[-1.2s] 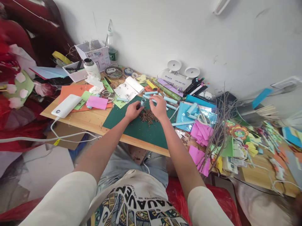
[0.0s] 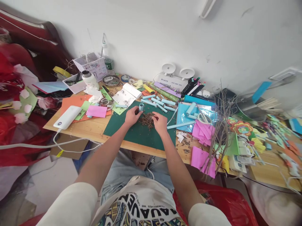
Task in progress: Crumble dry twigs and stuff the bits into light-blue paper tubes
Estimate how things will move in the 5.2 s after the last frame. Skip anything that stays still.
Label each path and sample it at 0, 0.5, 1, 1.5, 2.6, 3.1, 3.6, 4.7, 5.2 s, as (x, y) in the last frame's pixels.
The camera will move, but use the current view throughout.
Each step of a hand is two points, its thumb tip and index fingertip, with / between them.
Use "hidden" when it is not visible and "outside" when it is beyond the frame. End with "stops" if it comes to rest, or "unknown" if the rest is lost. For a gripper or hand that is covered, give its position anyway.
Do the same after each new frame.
right hand: (154, 117)/(151, 115) (154, 118)/(153, 116) (154, 117)/(152, 117) (155, 116)/(153, 116) (144, 104)/(138, 102) (148, 107)/(142, 105) (151, 118)/(149, 116) (146, 105)/(144, 105) (147, 105)/(144, 105)

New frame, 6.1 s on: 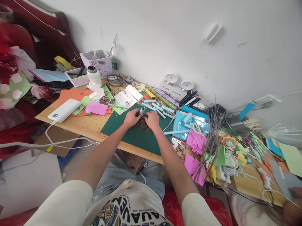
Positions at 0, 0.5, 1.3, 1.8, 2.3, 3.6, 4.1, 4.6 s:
long translucent white stick: (169, 124) (169, 124) (169, 124) (169, 124) (169, 124) (173, 102) (149, 103) (152, 99)
right hand: (146, 116)/(146, 115) (151, 112)/(148, 113) (147, 113)/(147, 112) (147, 107)/(146, 106) (144, 111)/(142, 110) (164, 101)/(162, 103) (147, 105)/(146, 109) (146, 102)/(145, 107)

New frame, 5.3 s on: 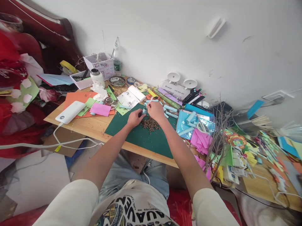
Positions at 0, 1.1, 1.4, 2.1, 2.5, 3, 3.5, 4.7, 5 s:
long translucent white stick: (150, 102) (152, 102) (152, 102) (152, 103) (150, 102) (152, 103) (152, 103) (164, 104) (165, 104)
right hand: (149, 104)/(149, 108) (148, 105)/(148, 109) (149, 105)/(149, 108) (148, 105)/(148, 109) (148, 105)/(148, 109) (149, 106)/(148, 110) (148, 105)/(148, 111) (162, 103)/(160, 107) (161, 102)/(159, 106)

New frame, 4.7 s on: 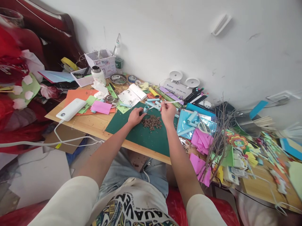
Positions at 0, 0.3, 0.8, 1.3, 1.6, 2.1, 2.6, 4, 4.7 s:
long translucent white stick: (165, 103) (166, 102) (165, 102) (164, 105) (166, 103) (166, 104) (163, 102) (150, 102) (150, 101)
right hand: (163, 102)/(160, 106) (162, 101)/(160, 105) (162, 99)/(160, 104) (160, 102)/(158, 106) (163, 99)/(161, 104) (163, 101)/(160, 105) (158, 101)/(155, 102) (149, 104)/(149, 106) (149, 104)/(148, 107)

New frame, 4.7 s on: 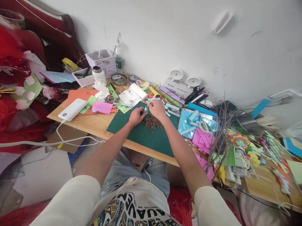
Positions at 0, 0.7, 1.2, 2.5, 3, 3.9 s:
short light-blue paper tube: (146, 110) (144, 109) (128, 99) (134, 107) (137, 109) (138, 110)
long translucent white stick: (151, 100) (179, 111) (134, 125) (160, 128) (175, 137) (166, 131)
left hand: (147, 113)/(146, 112) (146, 111)/(144, 112) (132, 104)/(129, 105) (138, 111)/(136, 112) (139, 113)/(138, 112) (140, 113)/(139, 112)
right hand: (150, 103)/(149, 106) (173, 113)/(171, 115) (134, 127)/(134, 122) (162, 132)/(160, 128) (179, 133)/(179, 132) (167, 133)/(168, 130)

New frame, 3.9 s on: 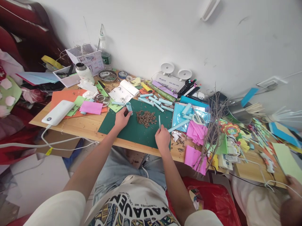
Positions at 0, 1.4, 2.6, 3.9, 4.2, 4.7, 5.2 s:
short light-blue paper tube: (129, 108) (127, 107) (132, 108) (139, 106) stops
long translucent white stick: (160, 127) (145, 110) (152, 117) (153, 112) stops
left hand: (131, 112)/(131, 110) (129, 111)/(129, 111) (133, 113)/(132, 109) (139, 111)/(139, 109) stops
right hand: (161, 129)/(161, 126) (150, 109)/(146, 109) (156, 121)/(154, 120) (148, 116)/(147, 116) (152, 117)/(148, 114) (151, 116)/(149, 113) (150, 116)/(150, 116)

